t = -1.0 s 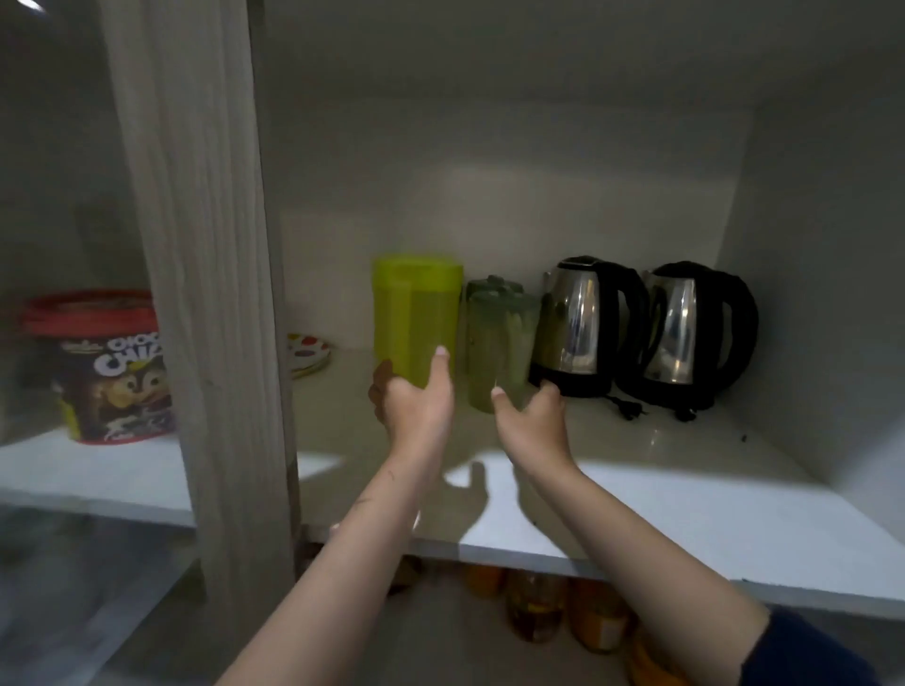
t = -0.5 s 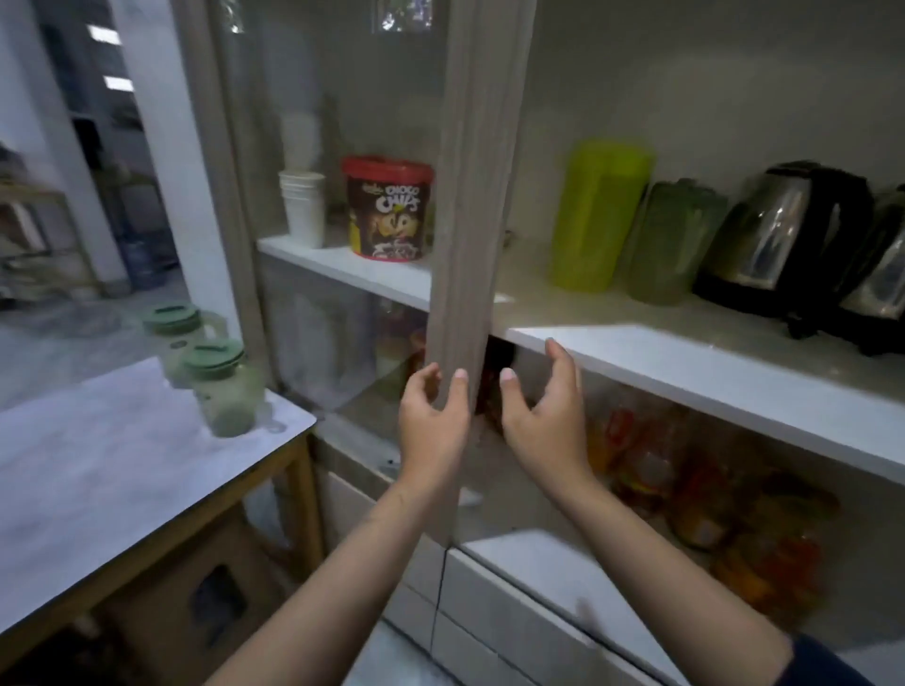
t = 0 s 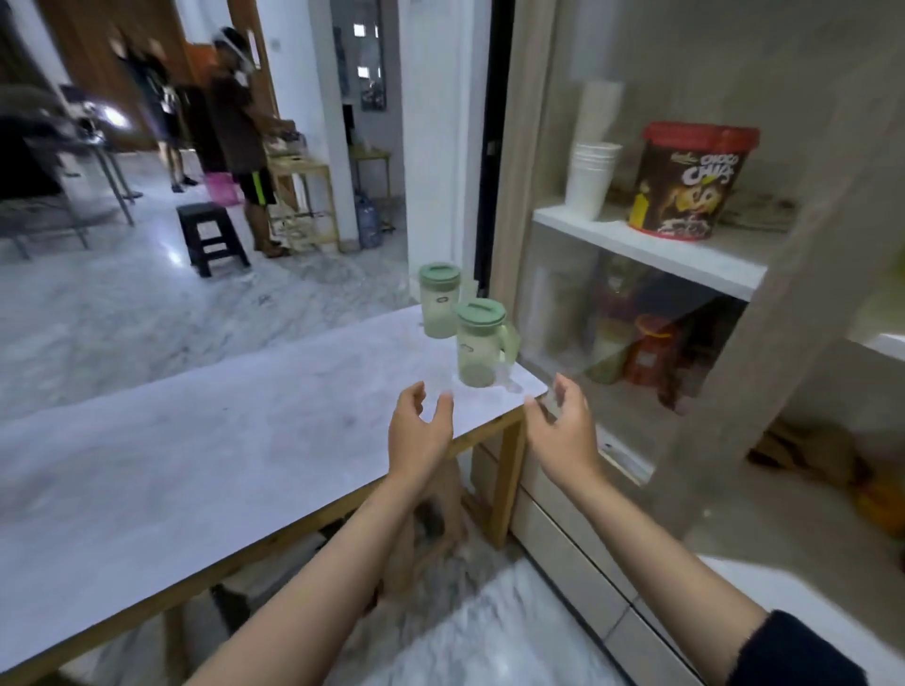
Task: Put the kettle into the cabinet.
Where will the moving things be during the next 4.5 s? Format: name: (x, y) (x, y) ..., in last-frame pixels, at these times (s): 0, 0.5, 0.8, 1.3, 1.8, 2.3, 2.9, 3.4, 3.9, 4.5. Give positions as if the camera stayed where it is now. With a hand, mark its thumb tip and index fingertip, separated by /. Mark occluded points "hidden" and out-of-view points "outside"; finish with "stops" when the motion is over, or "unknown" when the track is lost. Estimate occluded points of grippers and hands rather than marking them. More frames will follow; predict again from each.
pale green lidded pitcher: (440, 300) (440, 300) (440, 300) (439, 291) (435, 300) (424, 308) (422, 299) (416, 303) (591, 378) outside
pale green lidded pitcher: (481, 342) (481, 342) (481, 342) (483, 336) (485, 333) (483, 334) (483, 334) (493, 341) (696, 487) hidden
left hand: (447, 388)/(423, 380) (408, 338)/(401, 339) (434, 303)/(420, 302) (462, 304)/(415, 296) (443, 312)/(424, 299) (422, 323)/(388, 311) (447, 314)/(442, 315) (418, 324)/(418, 317) (559, 411)/(570, 388) outside
right hand: (529, 395)/(554, 374) (489, 362)/(515, 360) (498, 336)/(523, 327) (499, 337)/(509, 327) (502, 336)/(511, 325) (496, 336)/(508, 330) (497, 338)/(504, 334) (504, 337)/(507, 341) (757, 479)/(751, 507) unknown

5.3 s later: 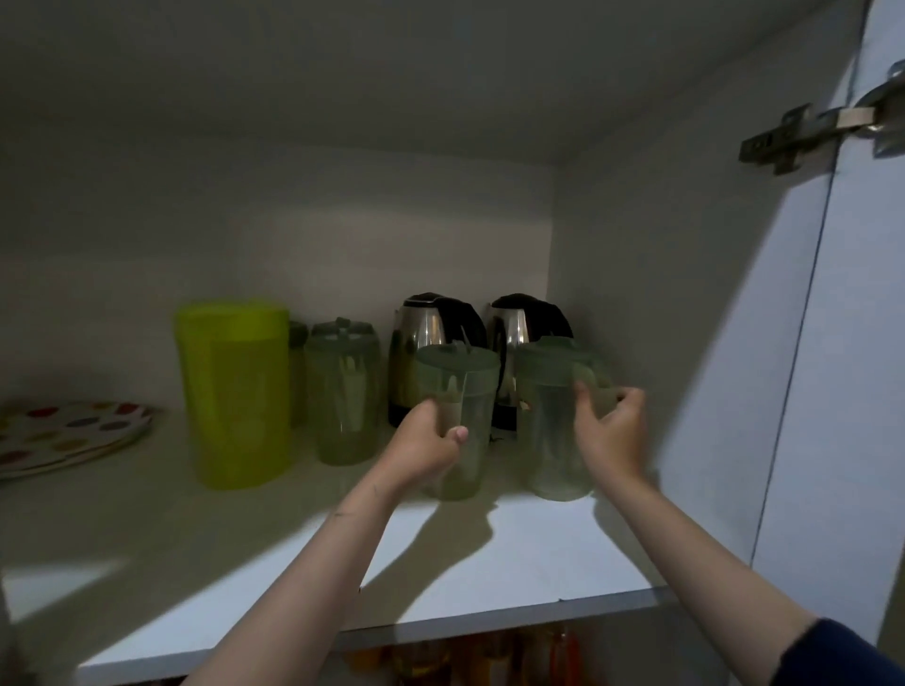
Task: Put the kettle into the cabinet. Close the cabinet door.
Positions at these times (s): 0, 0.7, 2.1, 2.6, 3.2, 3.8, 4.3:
glass-paneled cabinet door: (841, 382) (841, 382) (841, 382) hidden hidden hidden outside
left hand: (466, 422)/(448, 413) (478, 460)/(409, 427) unknown
right hand: (579, 380)/(602, 394) (585, 432)/(641, 420) unknown

